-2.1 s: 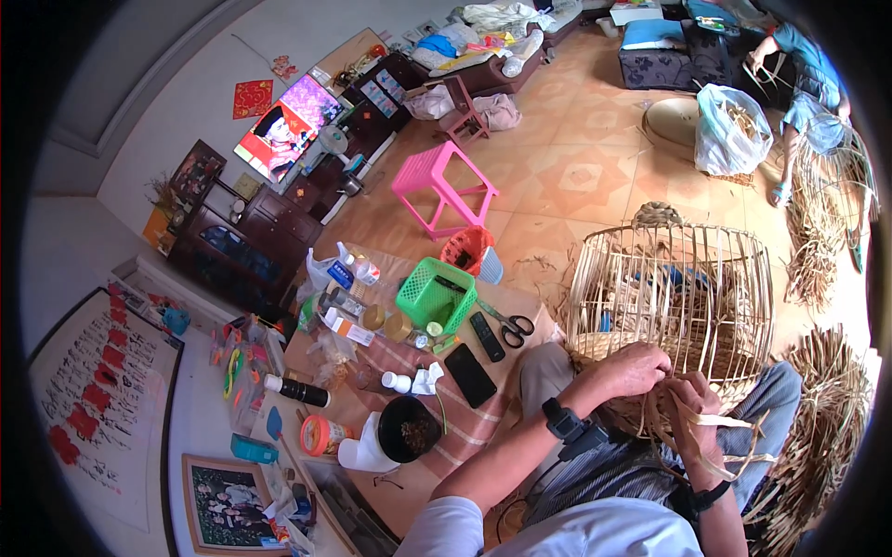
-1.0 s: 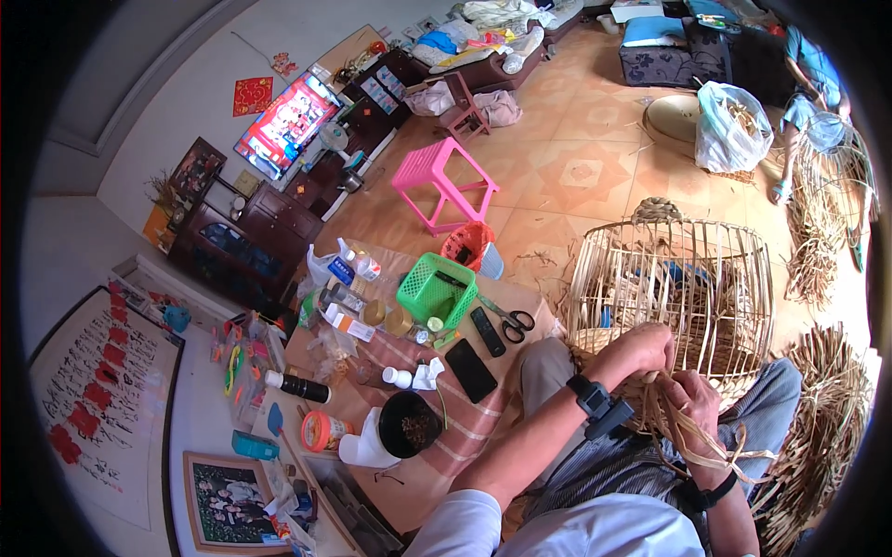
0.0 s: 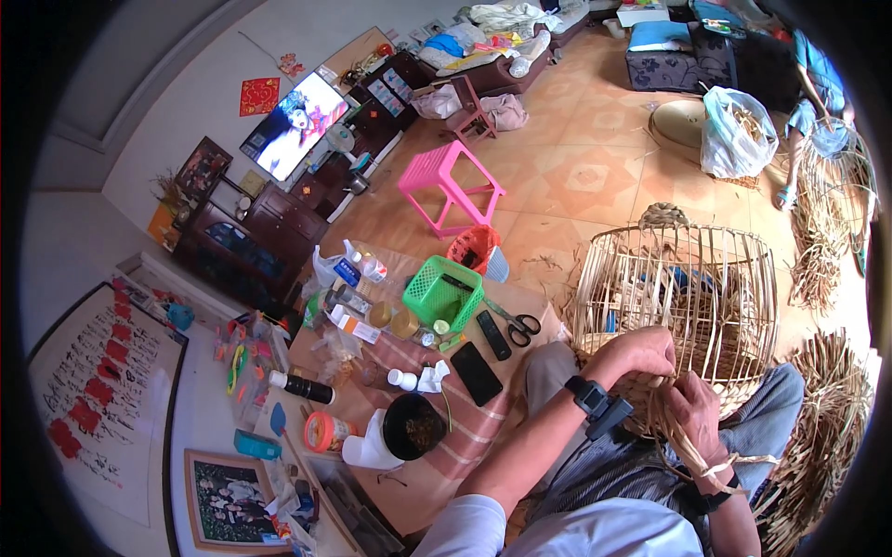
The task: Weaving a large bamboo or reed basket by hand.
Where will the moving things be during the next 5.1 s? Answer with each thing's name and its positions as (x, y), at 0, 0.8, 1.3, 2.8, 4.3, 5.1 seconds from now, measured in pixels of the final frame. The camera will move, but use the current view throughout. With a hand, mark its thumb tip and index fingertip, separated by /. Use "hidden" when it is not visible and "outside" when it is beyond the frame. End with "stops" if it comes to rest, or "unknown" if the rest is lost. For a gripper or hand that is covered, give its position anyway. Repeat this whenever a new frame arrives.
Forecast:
flat reed weaving strands: (683, 437) (669, 412) (668, 390) (696, 355) (719, 341) (723, 339)
left hand: (664, 370)/(664, 370) (668, 356)/(667, 344) (669, 360)/(683, 338) (670, 370)/(671, 347) (668, 374)/(675, 350) (663, 372)/(665, 358)
right hand: (665, 406)/(666, 387) (694, 384)/(696, 372) (694, 358)/(695, 341) (698, 363)/(705, 344) (768, 318)/(759, 318) (697, 397)/(691, 371)

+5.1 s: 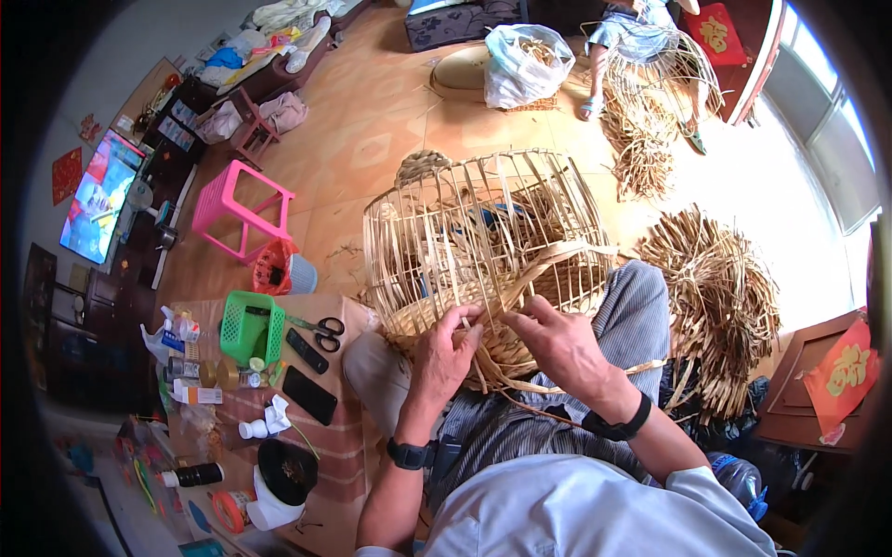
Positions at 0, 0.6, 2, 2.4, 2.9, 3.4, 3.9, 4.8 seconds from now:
large half-woven reed basket: (486, 260) (474, 264) (477, 266) (477, 265) (475, 266) (467, 268) stops
flat reed weaving strands: (537, 267) (544, 275) (539, 275) (541, 275) (541, 283) (537, 287) (537, 290) (523, 313)
left hand: (479, 326)/(477, 310) (506, 327)/(492, 315) (505, 343)/(500, 325) (503, 340)/(503, 317) (501, 339)/(503, 326) (499, 328)/(494, 316) (496, 332)/(491, 324) (507, 333)/(496, 326)
right hand: (531, 336)/(510, 314) (518, 325)/(513, 318) (528, 332)/(522, 321) (530, 343)/(518, 324) (527, 338)/(521, 324) (515, 333)/(521, 326) (518, 336)/(523, 328) (518, 345)/(523, 340)

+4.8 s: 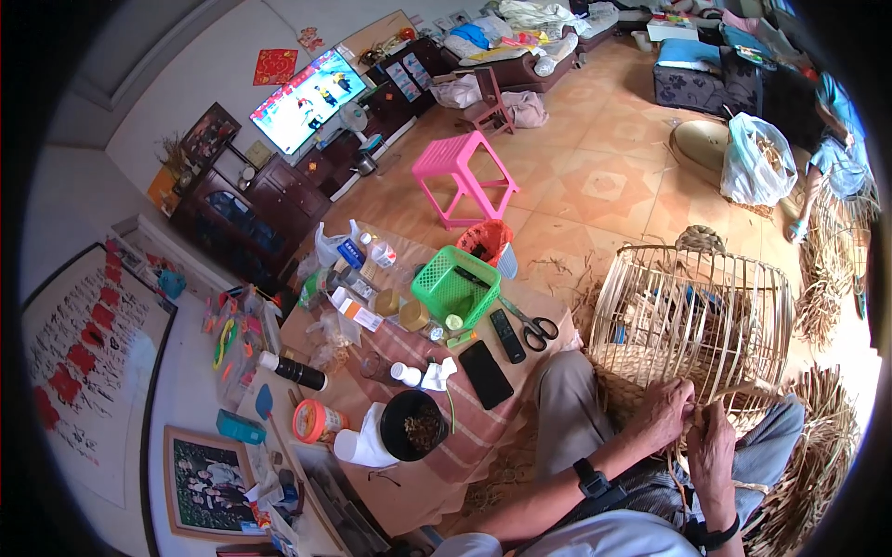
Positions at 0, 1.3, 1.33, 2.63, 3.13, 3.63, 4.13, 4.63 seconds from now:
large half-woven reed basket: (690, 337) (690, 341) (690, 340) (698, 345) (694, 342) (704, 344) stops
flat reed weaving strands: (714, 397) (700, 428) (703, 431) (730, 419) (718, 416) (708, 415) (720, 420) (741, 403)
left hand: (688, 408)/(685, 398) (686, 398)/(684, 393) (686, 398)/(683, 394) (674, 403)/(680, 387) (685, 377)/(686, 373) (676, 379)/(681, 374) (678, 427)/(699, 398) (688, 417)/(693, 401)
right hand: (700, 421)/(707, 418) (696, 466)/(700, 456) (690, 474)/(693, 466) (778, 432)/(782, 438) (675, 437)/(660, 445) (694, 421)/(690, 442) (716, 433)/(707, 451) (713, 436)/(717, 419)

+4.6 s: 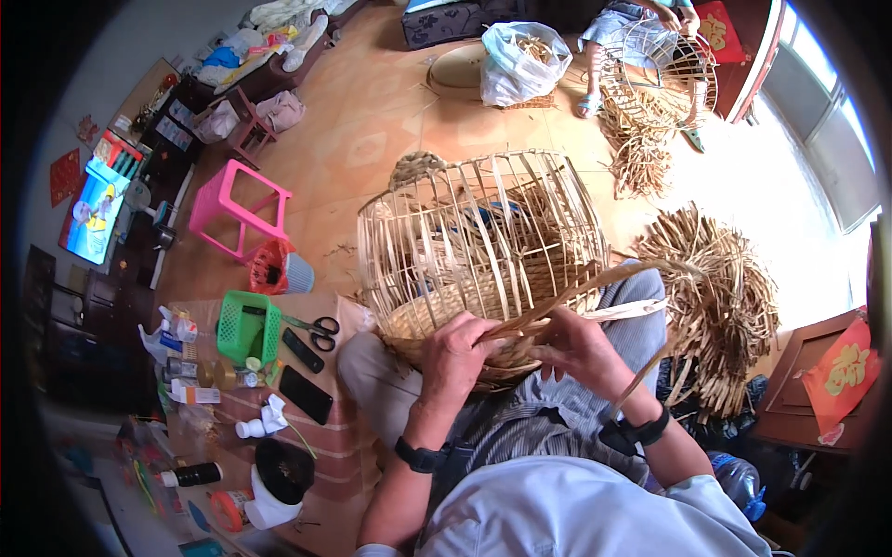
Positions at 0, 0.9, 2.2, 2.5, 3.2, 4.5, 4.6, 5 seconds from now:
large half-woven reed basket: (482, 263) (467, 269) (464, 273) (471, 270) (472, 274) (488, 259) (488, 260) (479, 266)
flat reed weaving strands: (557, 304) (527, 257) (518, 285) (518, 287) (537, 305) (534, 357) (534, 362) (599, 341)
left hand: (502, 344)/(497, 327) (507, 331)/(495, 310) (518, 325)/(507, 322) (516, 328)/(503, 330) (449, 337)/(457, 324) (502, 331)/(510, 316) (504, 342)/(510, 322) (512, 344)/(516, 325)
right hand: (539, 352)/(536, 332) (501, 293)/(506, 289) (543, 321)/(552, 311) (536, 327)/(540, 322) (601, 304)/(582, 321) (543, 401)/(555, 388) (548, 411)/(560, 400) (708, 345)/(683, 383)

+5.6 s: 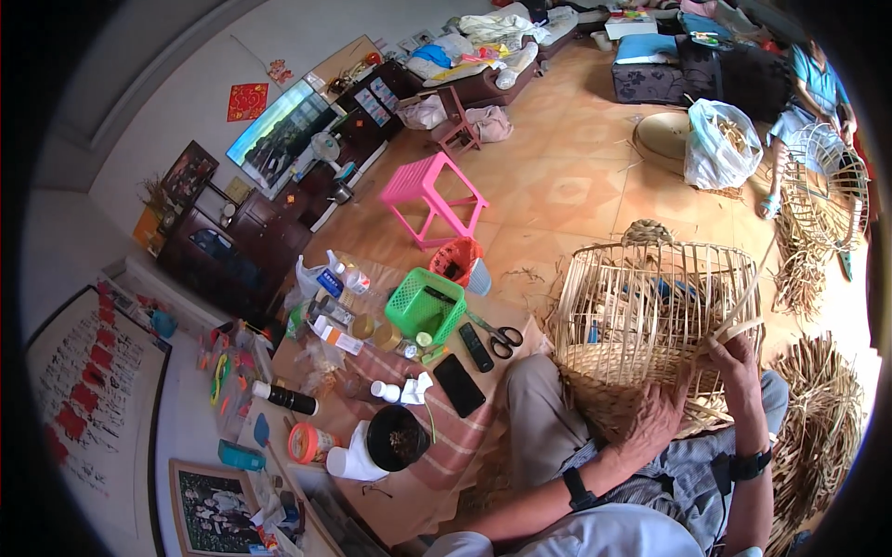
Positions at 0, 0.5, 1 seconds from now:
flat reed weaving strands: (718, 338) (708, 325) (696, 358)
left hand: (686, 418)/(684, 367) (680, 401)/(674, 383) (676, 417)/(676, 397)
right hand: (711, 339)/(707, 340) (690, 365)/(692, 366) (717, 392)/(723, 383)

